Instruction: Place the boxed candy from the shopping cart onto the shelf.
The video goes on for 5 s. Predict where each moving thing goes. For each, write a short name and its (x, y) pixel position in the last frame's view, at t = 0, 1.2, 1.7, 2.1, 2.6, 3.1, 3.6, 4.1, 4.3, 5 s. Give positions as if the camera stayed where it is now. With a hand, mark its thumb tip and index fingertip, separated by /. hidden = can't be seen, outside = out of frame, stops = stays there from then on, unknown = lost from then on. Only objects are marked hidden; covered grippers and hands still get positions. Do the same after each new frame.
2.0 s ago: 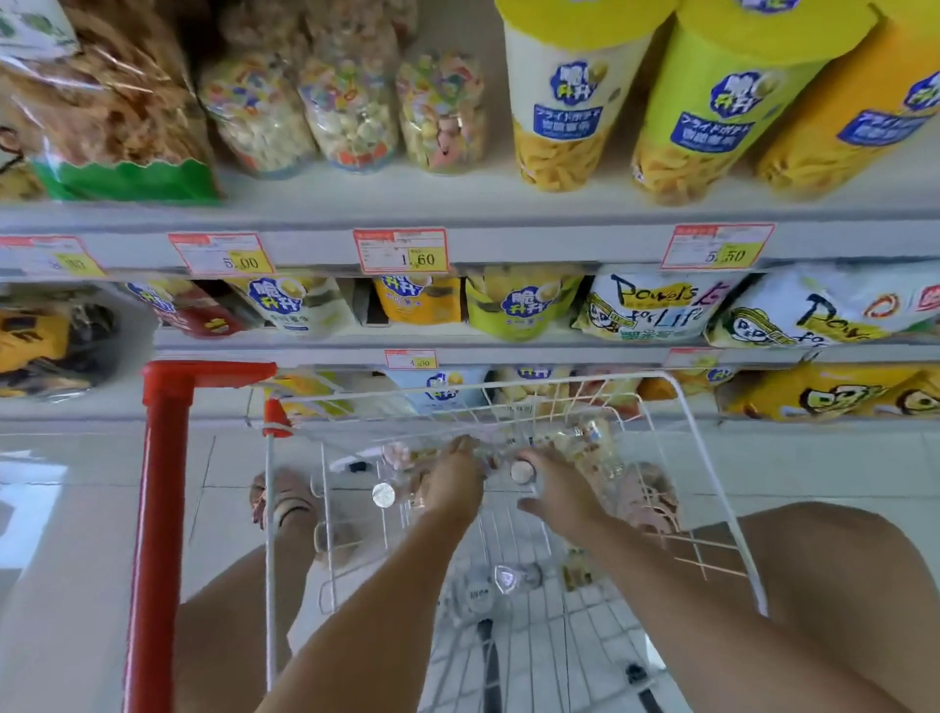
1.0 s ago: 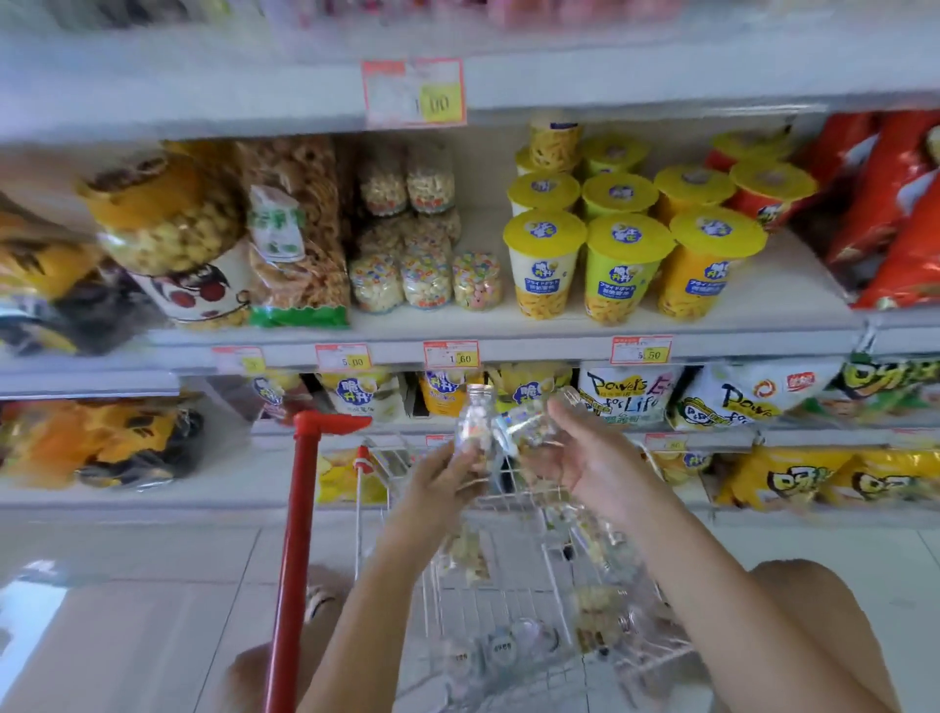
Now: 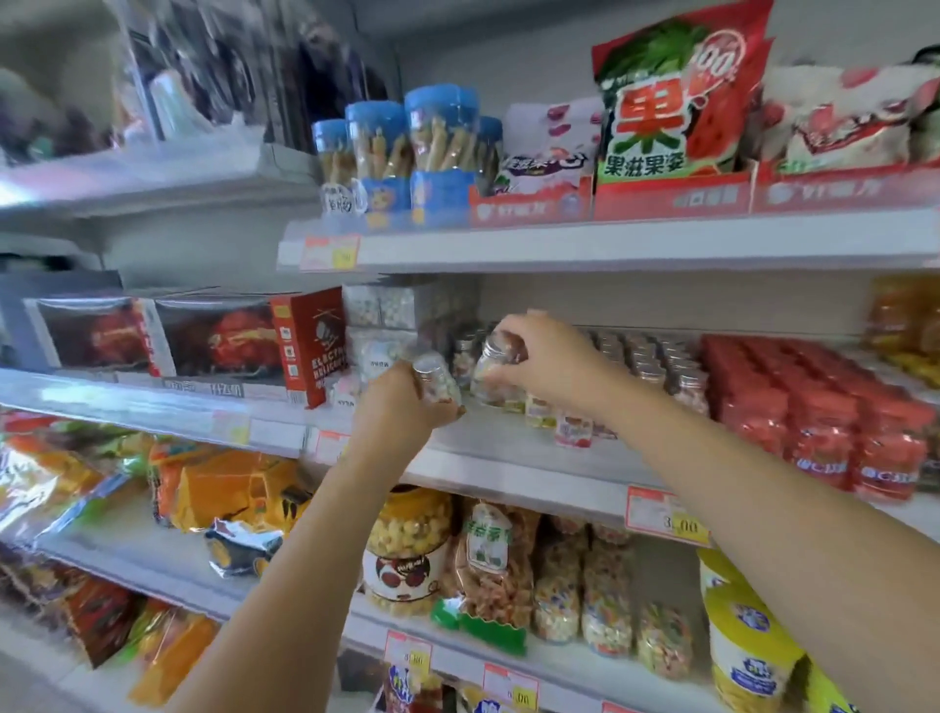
small silver-capped bottle of pastel candy: (436, 382) (464, 374) stops
left hand: (456, 400)/(417, 390) (427, 372)/(443, 330) (455, 402)/(456, 408) (580, 635)/outside outside outside outside outside outside outside
right hand: (489, 376)/(511, 363) (482, 356)/(479, 342) (491, 348)/(485, 341) (590, 580)/(637, 590) outside outside outside outside outside outside

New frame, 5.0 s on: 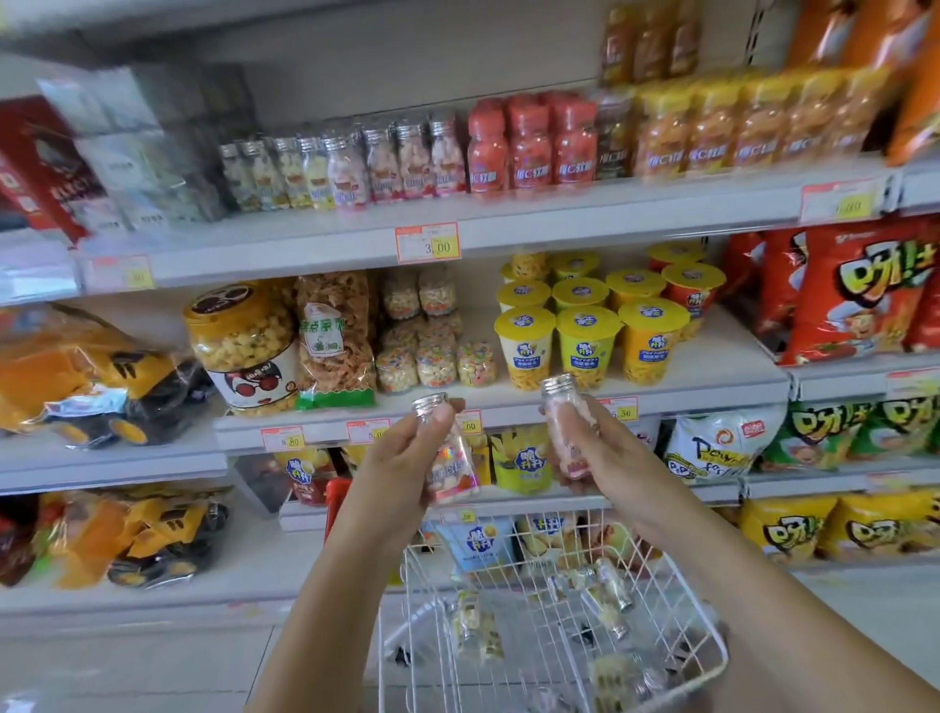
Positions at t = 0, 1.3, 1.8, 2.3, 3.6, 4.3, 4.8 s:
small silver-capped bottle of pink candy: (445, 448) (383, 158) (379, 169) stops
small silver-capped bottle of pink candy: (568, 426) (418, 162) (411, 160) (413, 161) hidden hidden hidden
small silver-capped bottle of yellow candy: hidden hidden hidden hidden hidden (493, 640) (534, 597)
left hand: (451, 401)/(469, 406) (405, 143)/(384, 123) (381, 184)/(314, 144) (379, 195)/(319, 170) (468, 612)/(454, 602) (474, 624)/(463, 636) (488, 629)/(478, 637)
right hand: (554, 409)/(536, 413) (430, 149)/(424, 108) (441, 159)/(432, 122) (433, 176)/(432, 133) (557, 609)/(563, 590) (488, 665)/(490, 611) (534, 602)/(543, 590)

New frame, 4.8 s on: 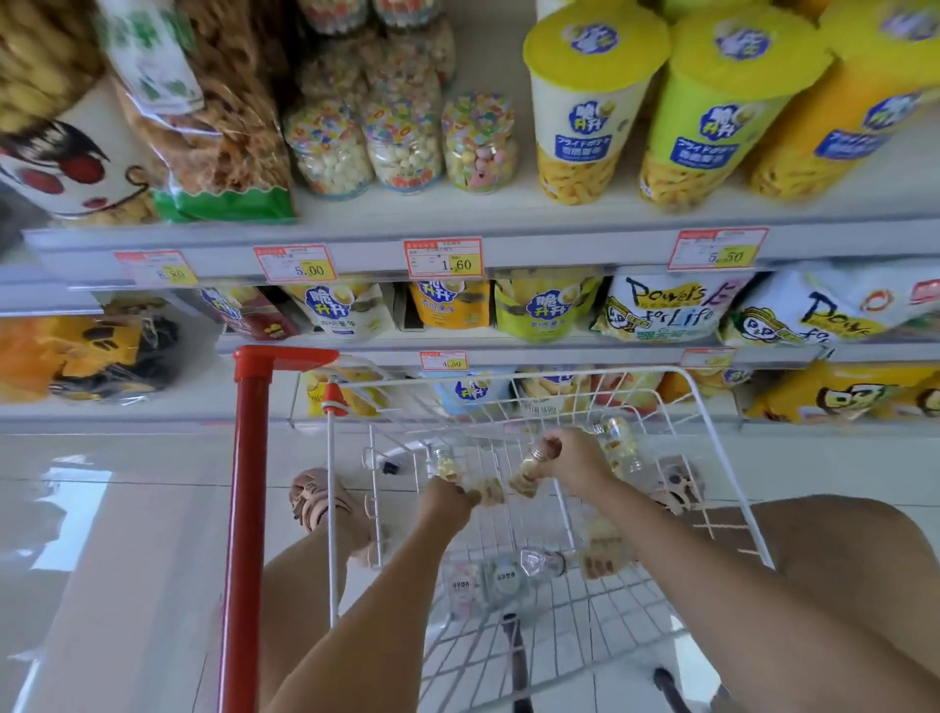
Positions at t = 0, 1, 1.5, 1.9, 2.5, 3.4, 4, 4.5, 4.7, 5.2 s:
small silver-capped bottle of yellow candy: (445, 469) hidden hidden hidden outside outside stops
small silver-capped bottle of yellow candy: (533, 468) hidden hidden hidden outside outside stops
small silver-capped bottle of yellow candy: hidden hidden hidden hidden hidden hidden (441, 501) (440, 458) (440, 456) (471, 479)
small silver-capped bottle of yellow candy: hidden hidden hidden hidden hidden hidden (604, 555) (596, 526) (597, 537) (596, 457)

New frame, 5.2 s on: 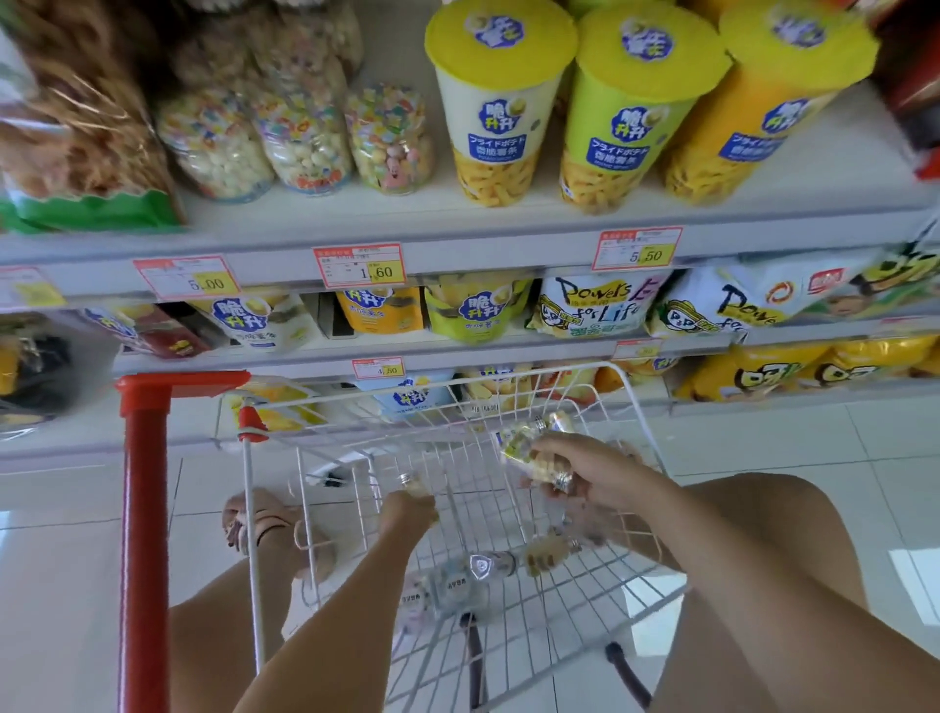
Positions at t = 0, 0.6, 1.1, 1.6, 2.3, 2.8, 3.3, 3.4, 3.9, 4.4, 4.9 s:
small silver-capped bottle of yellow candy: (414, 490) (339, 408) hidden hidden hidden hidden hidden hidden hidden hidden hidden
small silver-capped bottle of yellow candy: (536, 457) (511, 399) hidden hidden hidden hidden hidden hidden hidden hidden hidden
small silver-capped bottle of yellow and pink candy: hidden hidden hidden hidden hidden hidden hidden hidden hidden (550, 454) (567, 443)
left hand: (432, 496)/(425, 506) (374, 419)/(374, 420) unknown
right hand: (529, 445)/(520, 455) (531, 394)/(538, 308) unknown

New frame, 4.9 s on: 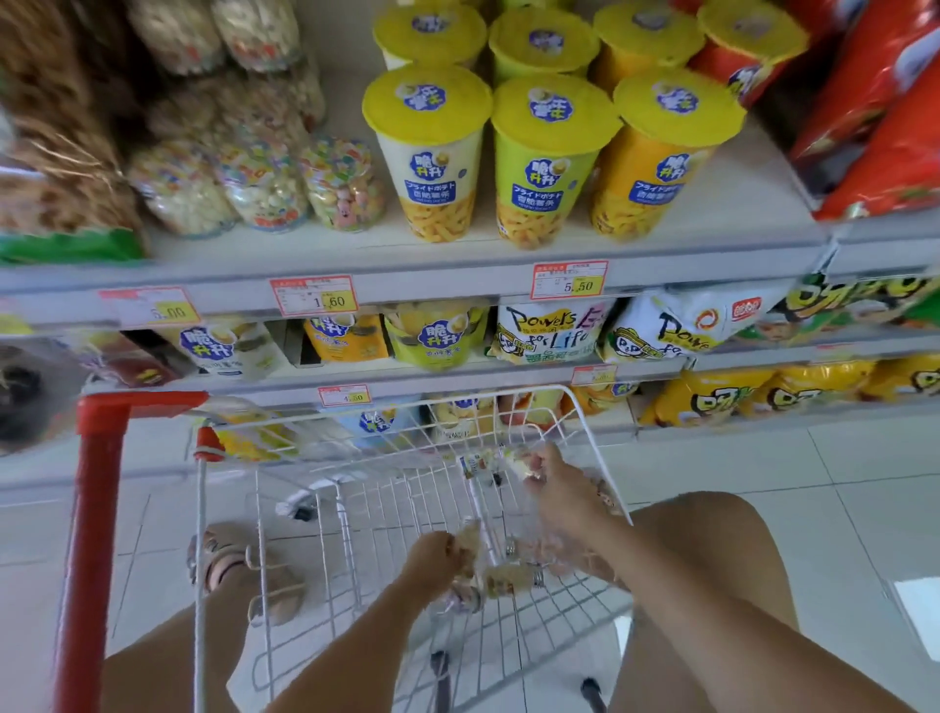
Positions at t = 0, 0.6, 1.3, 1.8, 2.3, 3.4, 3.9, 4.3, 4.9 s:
small silver-capped bottle of yellow candy: (464, 548) (95, 351) hidden hidden hidden hidden hidden hidden hidden
small silver-capped bottle of yellow and pink candy: (523, 466) (295, 281) hidden hidden hidden outside outside outside hidden
left hand: (464, 555)/(462, 564) (151, 383)/(173, 369) unknown
right hand: (525, 474)/(531, 463) (337, 290)/(362, 250) unknown

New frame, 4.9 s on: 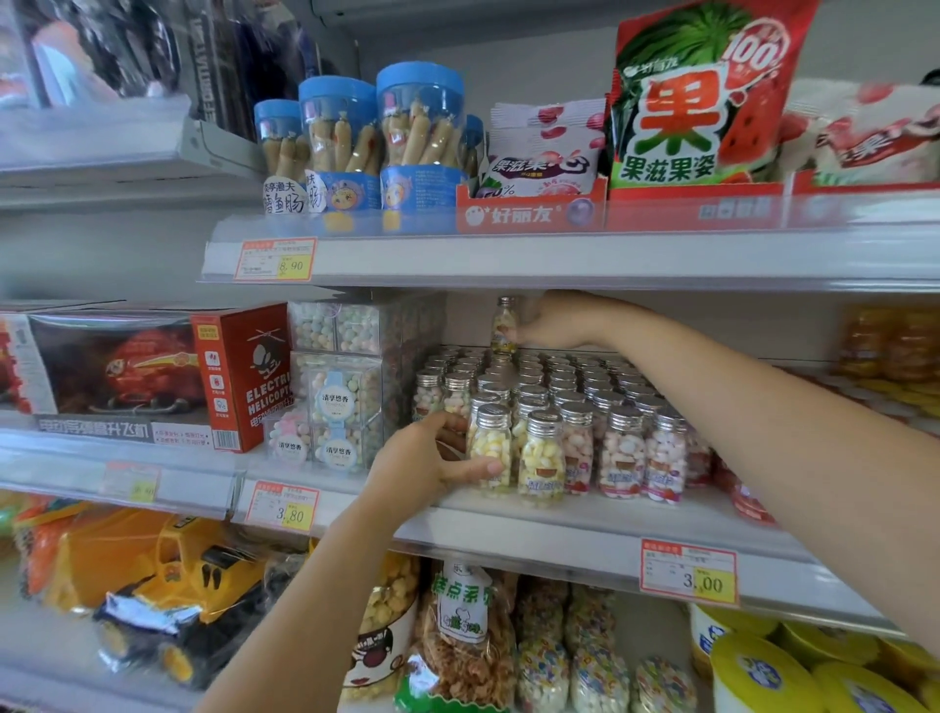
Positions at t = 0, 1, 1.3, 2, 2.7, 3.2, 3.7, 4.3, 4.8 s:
small silver-capped bottle of pastel candy: hidden hidden hidden hidden hidden outside outside outside (581, 685)
left hand: (508, 463)/(471, 423) (511, 466)/(474, 464) (516, 474)/(463, 474) outside outside outside outside outside outside/(597, 676)
right hand: (505, 331)/(521, 328) (527, 462)/(503, 401) (507, 455)/(511, 402) outside outside outside outside outside outside/(804, 694)

